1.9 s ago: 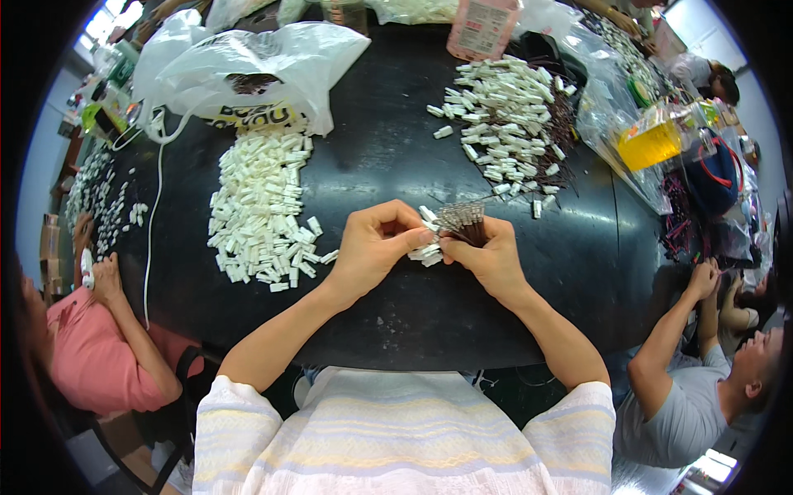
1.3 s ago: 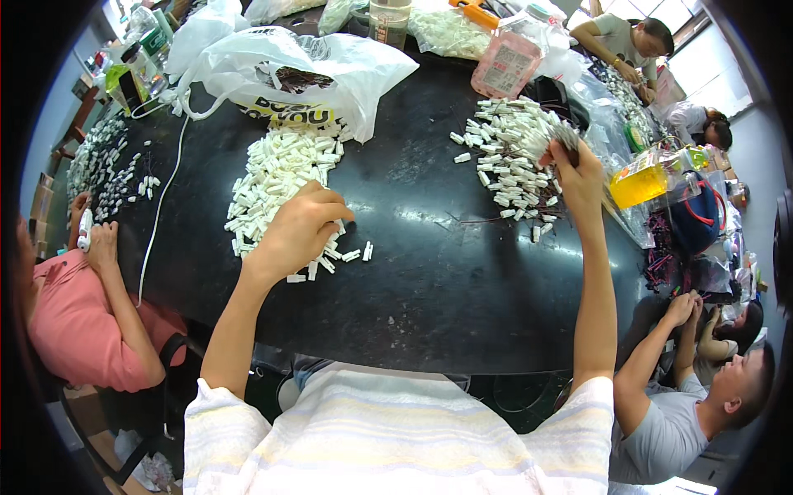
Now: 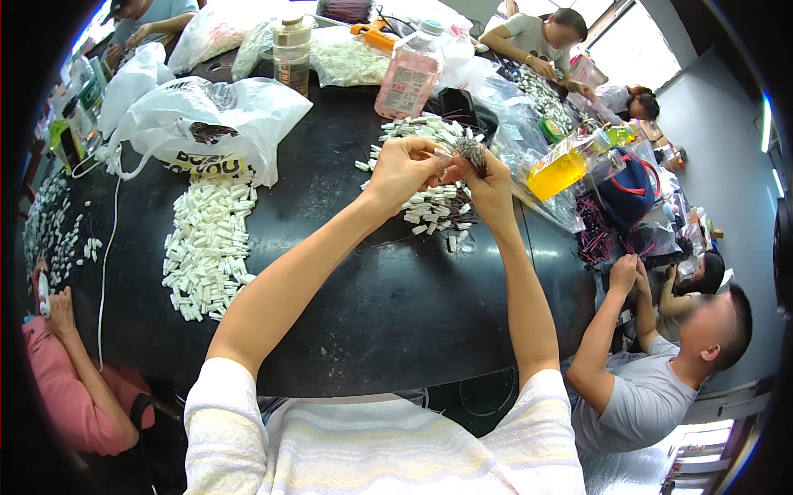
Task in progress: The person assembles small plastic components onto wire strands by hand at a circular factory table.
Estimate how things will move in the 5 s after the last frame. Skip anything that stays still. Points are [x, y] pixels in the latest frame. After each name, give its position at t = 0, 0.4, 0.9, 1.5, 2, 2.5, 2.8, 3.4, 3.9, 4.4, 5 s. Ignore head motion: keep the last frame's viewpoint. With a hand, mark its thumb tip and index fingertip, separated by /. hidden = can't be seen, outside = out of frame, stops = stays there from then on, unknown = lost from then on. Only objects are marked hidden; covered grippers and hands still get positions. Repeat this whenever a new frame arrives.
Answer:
bundle of brown wires: [471, 153] [557, 163] [409, 229] [407, 256] [394, 268] [481, 203] [514, 215] [457, 205] [404, 245] [400, 249] [396, 254]
white plastic connector: hidden hidden [346, 254] [356, 263] [365, 270] [386, 216] hidden hidden hidden hidden hidden
left hand: [448, 161]/[448, 152] [402, 184]/[405, 175] [343, 247]/[352, 243] [345, 250]/[348, 257] [360, 261]/[357, 266] [385, 206]/[383, 213] [401, 179]/[403, 167] [300, 298]/[305, 281] [343, 261]/[349, 257] [342, 267]/[350, 266] [299, 277]/[306, 258]
right hand: [458, 158]/[454, 159] [541, 153]/[526, 155] [391, 238]/[392, 244] [380, 266]/[386, 268] [377, 276]/[378, 269] [470, 215]/[476, 215] [512, 224]/[520, 223] [446, 207]/[447, 215] [378, 259]/[379, 260] [373, 264]/[377, 264] [376, 269]/[376, 259]

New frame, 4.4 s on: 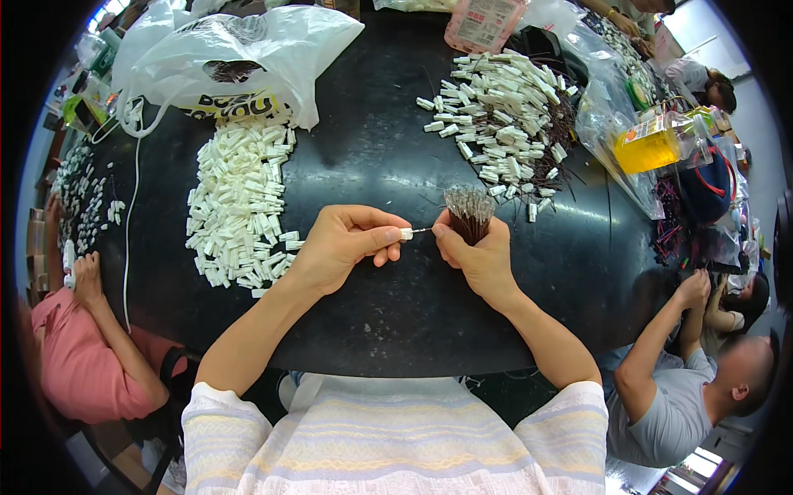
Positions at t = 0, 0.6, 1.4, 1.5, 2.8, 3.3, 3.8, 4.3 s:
bundle of brown wires: [470, 213] [464, 219] [457, 224] [457, 224] [449, 216] [446, 221] stops
white plastic connector: [405, 234] [417, 219] [408, 243] [407, 244] hidden hidden hidden hidden
white plastic connector: hidden hidden hidden hidden [338, 249] [390, 227] stops
left hand: [396, 232]/[406, 229] [342, 241]/[351, 219] [393, 218]/[394, 222] [393, 217]/[394, 223] [329, 250]/[330, 241] [380, 232]/[379, 224] stops
right hand: [435, 228]/[439, 228] [438, 235]/[438, 222] [430, 243]/[434, 238] [429, 243]/[434, 238] [432, 233]/[429, 231] [428, 238]/[423, 237] [424, 246]/[417, 244] [427, 245]/[422, 234]

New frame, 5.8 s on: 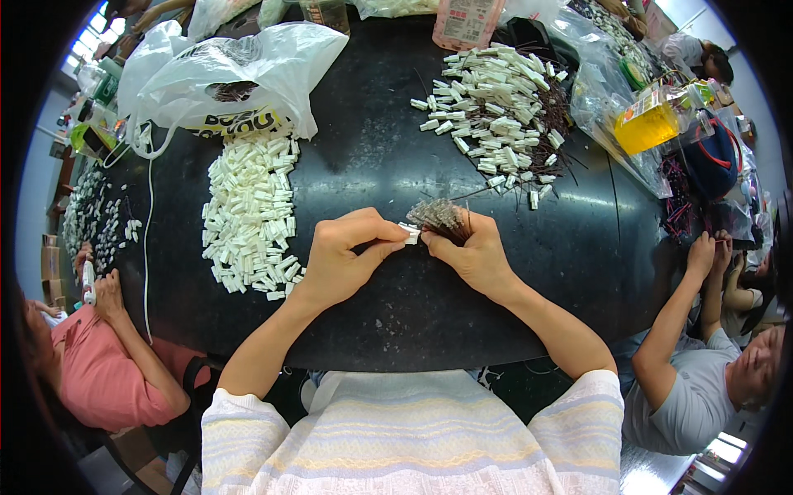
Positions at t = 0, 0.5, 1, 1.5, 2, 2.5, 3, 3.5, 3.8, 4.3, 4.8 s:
bundle of brown wires: [440, 219] [448, 212] [446, 224] [468, 205] [472, 198] [457, 203] [463, 206] [454, 214] [453, 217] [468, 213] [457, 207]
white plastic connector: hidden [366, 243] [392, 221] hidden hidden hidden hidden hidden hidden hidden hidden
white plastic connector: hidden hidden hidden hidden hidden hidden [318, 272] [394, 221] [401, 224] hidden hidden
left hand: [394, 242]/[400, 231] [373, 253]/[375, 240] [383, 220]/[385, 208] [412, 211]/[412, 203] [428, 219]/[423, 213] [392, 232]/[399, 213] [319, 276]/[319, 265] [394, 228]/[398, 213] [394, 230]/[401, 215] [423, 241]/[423, 230] [398, 230]/[401, 208]
right hand: [426, 237]/[420, 226] [431, 228]/[428, 224] [429, 241]/[427, 230] [449, 224]/[449, 214] [452, 216]/[461, 218] [442, 216]/[445, 210] [448, 216]/[443, 216] [436, 231]/[432, 227] [432, 236]/[431, 226] [449, 229]/[450, 228] [444, 222]/[441, 217]

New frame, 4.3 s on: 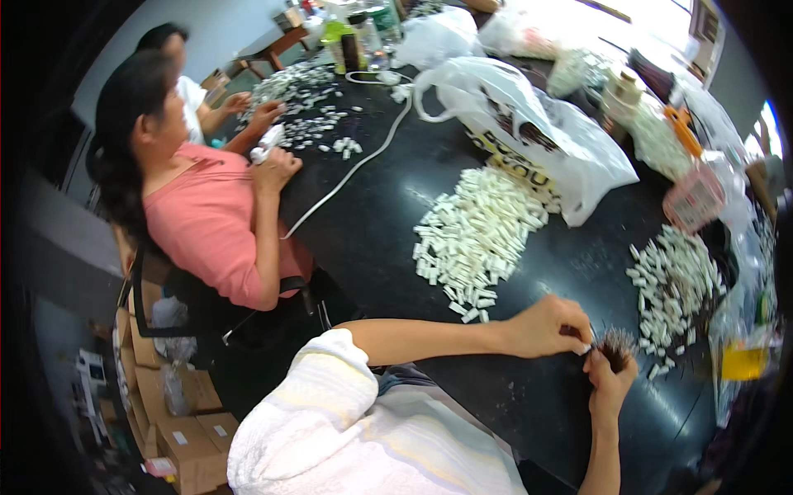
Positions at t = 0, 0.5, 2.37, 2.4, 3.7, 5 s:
left hand: [581, 348]/[586, 340] [572, 329]/[584, 316] [576, 311]/[571, 316] [576, 312]/[571, 316] [575, 325]/[568, 328] [565, 333]/[569, 321]

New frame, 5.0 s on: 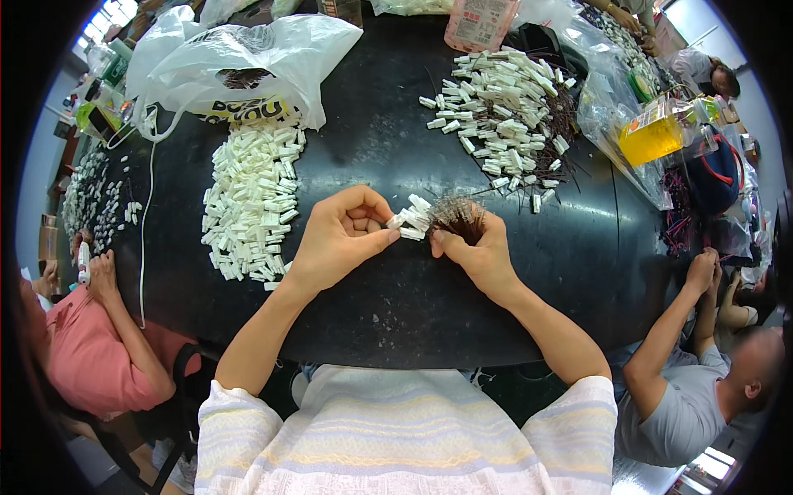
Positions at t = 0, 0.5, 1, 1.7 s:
white plastic connector: hidden [374, 214] [357, 216] [389, 230]
left hand: [394, 235]/[389, 220] [385, 231]/[386, 218] [373, 213]/[386, 204] [380, 213]/[384, 222]
right hand: [436, 231]/[435, 230] [430, 239]/[424, 221] [429, 238]/[425, 215] [426, 243]/[425, 228]

